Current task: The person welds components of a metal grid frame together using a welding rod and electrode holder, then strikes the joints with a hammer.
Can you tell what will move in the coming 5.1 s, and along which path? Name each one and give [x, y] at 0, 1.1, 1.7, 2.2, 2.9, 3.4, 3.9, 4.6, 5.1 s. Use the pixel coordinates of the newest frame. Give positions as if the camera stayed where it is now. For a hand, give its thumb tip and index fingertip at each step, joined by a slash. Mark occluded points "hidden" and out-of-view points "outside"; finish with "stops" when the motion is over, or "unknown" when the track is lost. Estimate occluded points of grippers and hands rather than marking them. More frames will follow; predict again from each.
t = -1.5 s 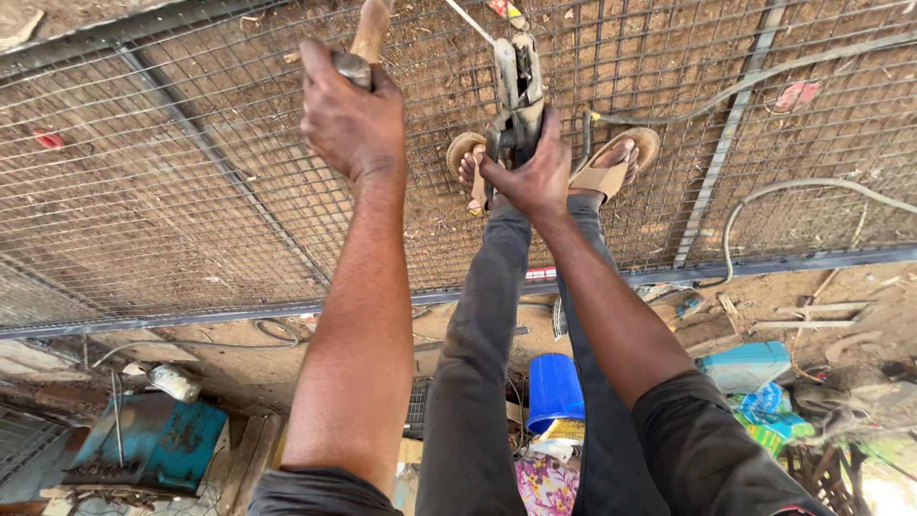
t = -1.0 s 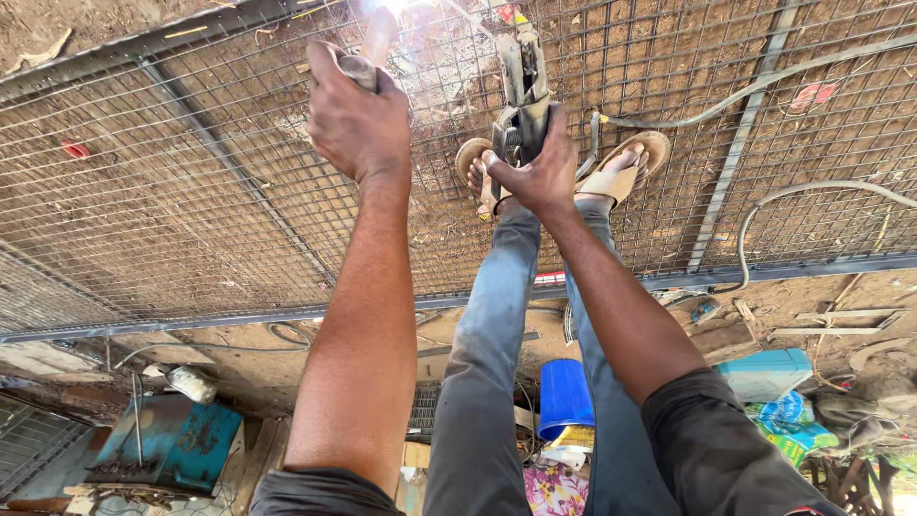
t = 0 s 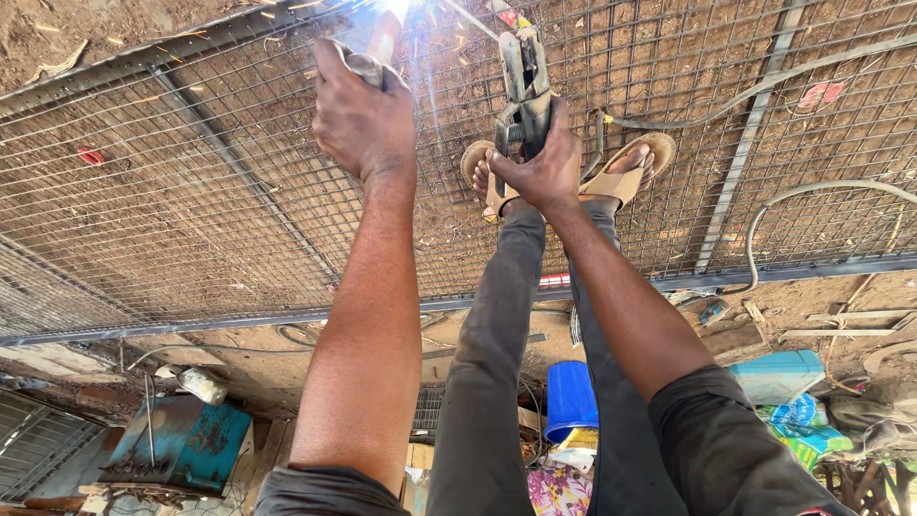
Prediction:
hammer with wooden handle: [378, 50] [371, 47] [369, 67] [257, 96] [262, 72] [266, 72] [269, 69] [278, 69] [258, 91]
electrode holder with welding rod: [524, 89] [556, 154] [544, 184] [450, 185] [409, 130] [406, 122] [412, 112] [405, 113] [481, 166]
left hand: [377, 75]/[330, 60] [377, 69]/[330, 59] [377, 96]/[333, 84] [254, 127]/[219, 121] [271, 99]/[225, 88] [273, 97]/[222, 78] [273, 104]/[222, 79] [275, 89]/[228, 68] [262, 115]/[220, 113]
right hand: [492, 148]/[540, 97] [514, 201]/[570, 156] [478, 218]/[568, 177] [396, 232]/[456, 181] [382, 185]/[426, 146] [380, 180]/[423, 137] [386, 171]/[429, 127] [383, 172]/[424, 131] [435, 209]/[491, 168]

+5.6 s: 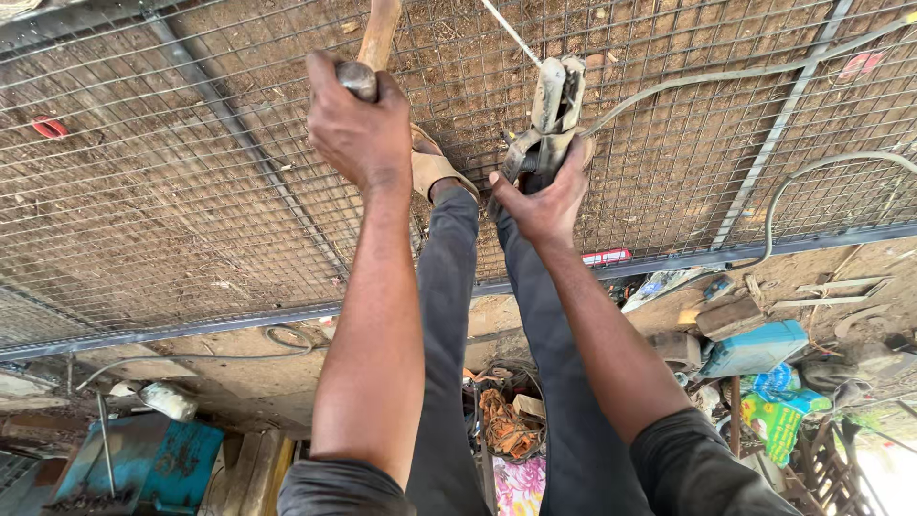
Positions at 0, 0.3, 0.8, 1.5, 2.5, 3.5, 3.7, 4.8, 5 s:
hammer with wooden handle: [372, 50] [378, 55] [405, 41] [435, 25] [437, 27] [433, 38] [431, 38] [438, 19] [434, 19]
electrode holder with welding rod: [549, 123] [551, 125] [570, 116] [555, 97] [564, 83] [569, 78] [570, 77] [550, 90] [567, 100]
left hand: [372, 80]/[338, 72] [372, 81]/[336, 70] [401, 70]/[368, 61] [439, 52]/[397, 30] [442, 55]/[396, 22] [436, 41]/[403, 18] [428, 39]/[405, 19] [446, 44]/[397, 20] [444, 45]/[392, 13]
right hand: [495, 173]/[565, 127] [495, 173]/[560, 129] [509, 165]/[581, 123] [505, 146]/[561, 113] [515, 132]/[571, 97] [520, 125]/[571, 90] [521, 124]/[570, 88] [509, 146]/[565, 105] [517, 149]/[569, 112]

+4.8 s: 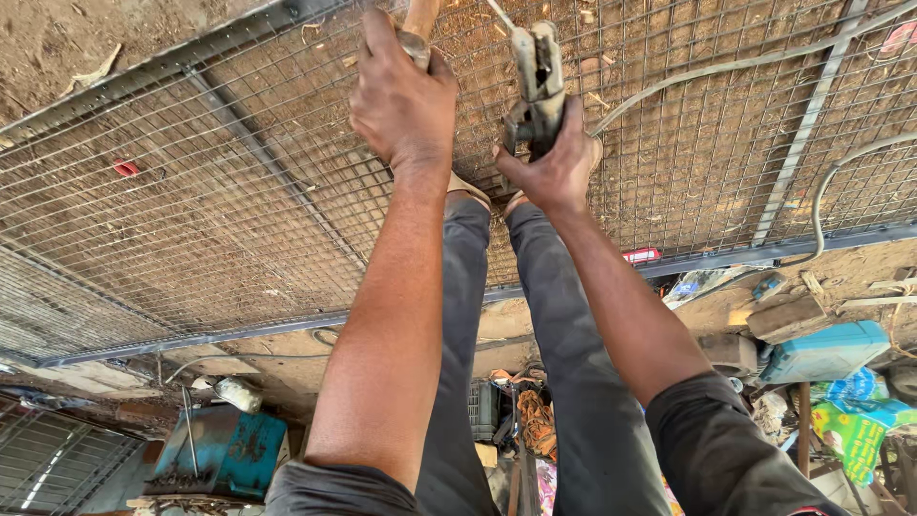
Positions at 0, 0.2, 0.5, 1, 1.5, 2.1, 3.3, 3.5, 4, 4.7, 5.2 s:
hammer with wooden handle: [418, 29] [415, 29] [411, 27] [414, 27] [405, 43] [438, 23] [462, 67] [462, 66] [454, 50] [447, 32] [450, 32]
electrode holder with welding rod: [539, 89] [556, 98] [563, 86] [561, 82] [572, 80] [568, 73] [560, 68] [557, 65] [556, 63] [571, 85] [553, 71]
left hand: [429, 52]/[378, 34] [428, 54]/[372, 28] [426, 51]/[379, 33] [432, 48]/[373, 20] [420, 77]/[388, 60] [460, 61]/[439, 27] [472, 86]/[441, 57] [467, 85]/[441, 54] [470, 84]/[442, 49] [467, 81]/[437, 46] [470, 78]/[439, 42]
right hand: [502, 149]/[556, 103] [510, 151]/[560, 110] [512, 143]/[567, 102] [510, 138]/[568, 97] [514, 139]/[579, 95] [514, 131]/[574, 87] [515, 111]/[563, 70] [514, 109]/[561, 73] [512, 108]/[560, 74] [525, 140]/[582, 103] [516, 123]/[564, 87]

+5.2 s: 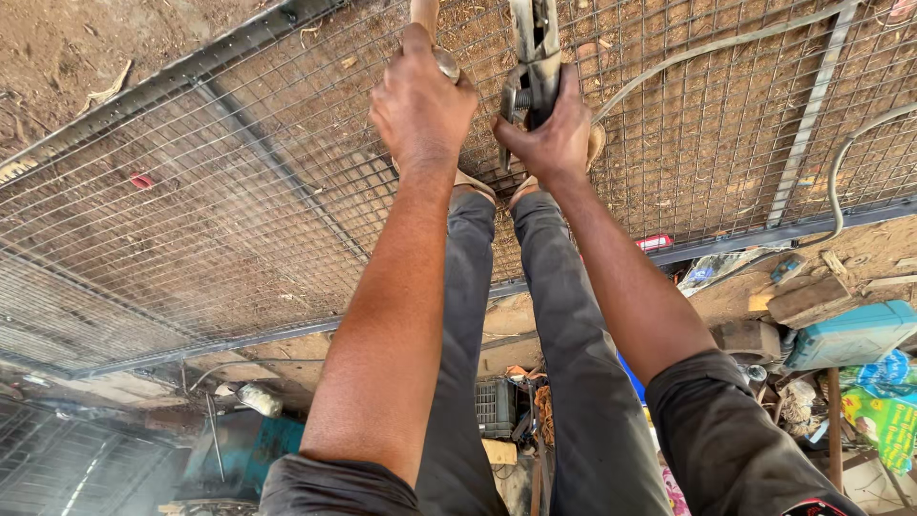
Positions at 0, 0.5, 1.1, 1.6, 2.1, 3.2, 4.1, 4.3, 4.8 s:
hammer with wooden handle: [427, 32] [424, 32] [430, 30] [428, 31] [437, 47] [418, 32] [366, 68] [332, 75] [352, 58]
electrode holder with welding rod: [534, 63] [528, 57] [526, 54] [526, 54] [524, 56] [571, 81] [546, 104] [522, 104] [506, 92]
left hand: [450, 76]/[417, 42] [451, 77]/[417, 43] [459, 72]/[427, 45] [464, 72]/[426, 47] [461, 76]/[426, 45] [435, 75]/[406, 43] [377, 97]/[354, 91] [343, 100]/[321, 97] [371, 76]/[324, 59]
right hand: [501, 118]/[547, 79] [498, 109]/[544, 67] [497, 110]/[538, 72] [490, 109]/[536, 72] [495, 107]/[537, 66] [518, 134]/[573, 102] [494, 144]/[575, 99] [475, 148]/[542, 100] [463, 143]/[519, 101]

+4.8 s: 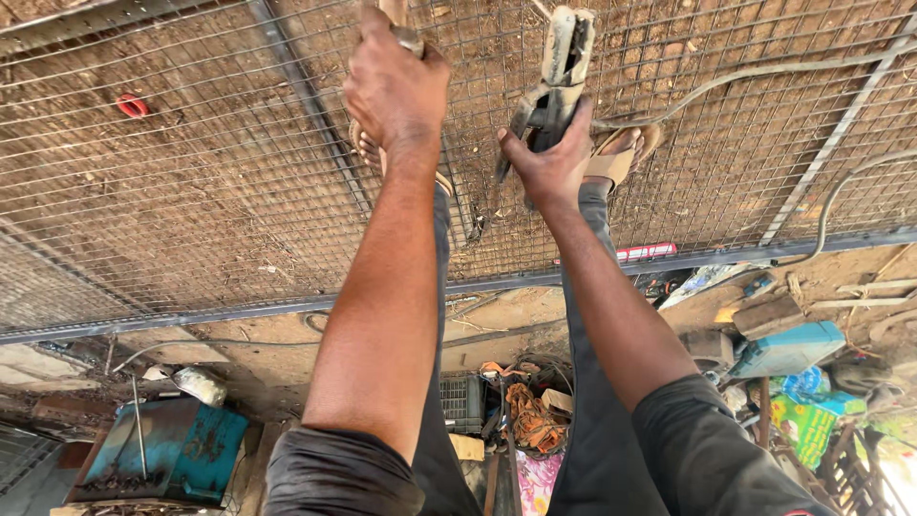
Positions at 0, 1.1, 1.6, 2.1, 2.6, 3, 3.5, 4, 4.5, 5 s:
hammer with wooden handle: [398, 23] outside outside [475, 30] [465, 27] [474, 14] [475, 11] outside [443, 1] outside
electrode holder with welding rod: [557, 83] [563, 78] [555, 59] [553, 54] [558, 52] [556, 47] [563, 61] [598, 84] [622, 80] [592, 63]
left hand: [416, 46]/[367, 20] [426, 35]/[396, 11] [503, 51]/[471, 1] [479, 32]/[465, 30] [461, 44]/[440, 24] [481, 51]/[456, 25] [486, 51]/[453, 26] [478, 36]/[444, 5] [445, 31]/[416, 20] [394, 23]/[369, 18]
right hand: [504, 132]/[568, 94] [504, 128]/[583, 85] [511, 118]/[559, 84] [515, 113]/[560, 74] [519, 109]/[563, 74] [513, 109]/[567, 76] [521, 122]/[573, 78] [535, 132]/[622, 95] [544, 114]/[651, 84] [533, 97]/[584, 59]

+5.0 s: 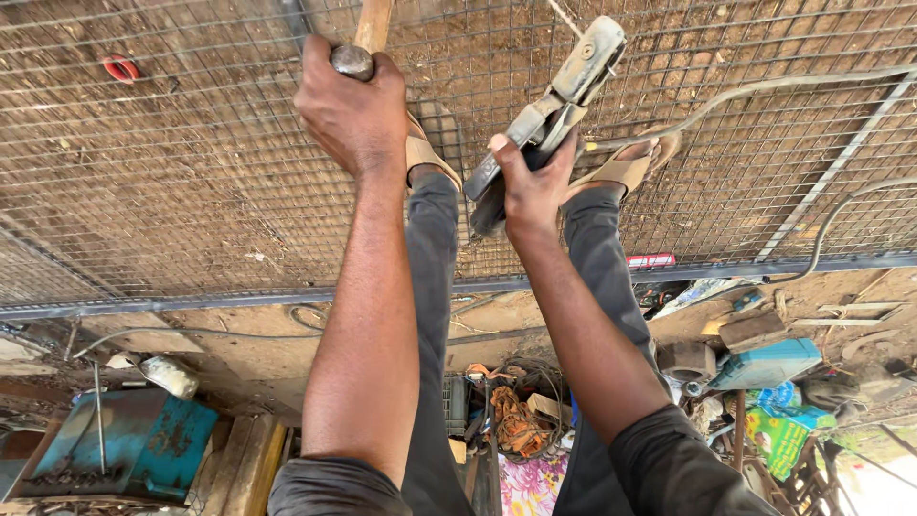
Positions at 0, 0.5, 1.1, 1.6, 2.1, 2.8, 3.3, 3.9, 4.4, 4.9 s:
hammer with wooden handle: [367, 36] [373, 32] [366, 14] [378, 6] [393, 6] [391, 11] [395, 7] [385, 14] [395, 4] [404, 2]
electrode holder with welding rod: [556, 112] [537, 113] [542, 89] [536, 90] [513, 86] [510, 83] [515, 86] [539, 81] [541, 92] [564, 125]
left hand: [369, 63]/[345, 58] [383, 64]/[354, 49] [377, 52]/[346, 29] [387, 45]/[352, 19] [402, 49]/[360, 10] [405, 47]/[361, 8] [406, 47]/[363, 3] [401, 53]/[364, 23] [416, 37]/[383, 12] [411, 30]/[386, 4]
right hand: [499, 140]/[550, 106] [487, 138]/[529, 109] [485, 131]/[547, 103] [481, 131]/[537, 105] [476, 136]/[522, 105] [470, 136]/[520, 102] [472, 138]/[525, 103] [482, 128]/[550, 91] [480, 132]/[549, 94] [501, 145]/[566, 121]

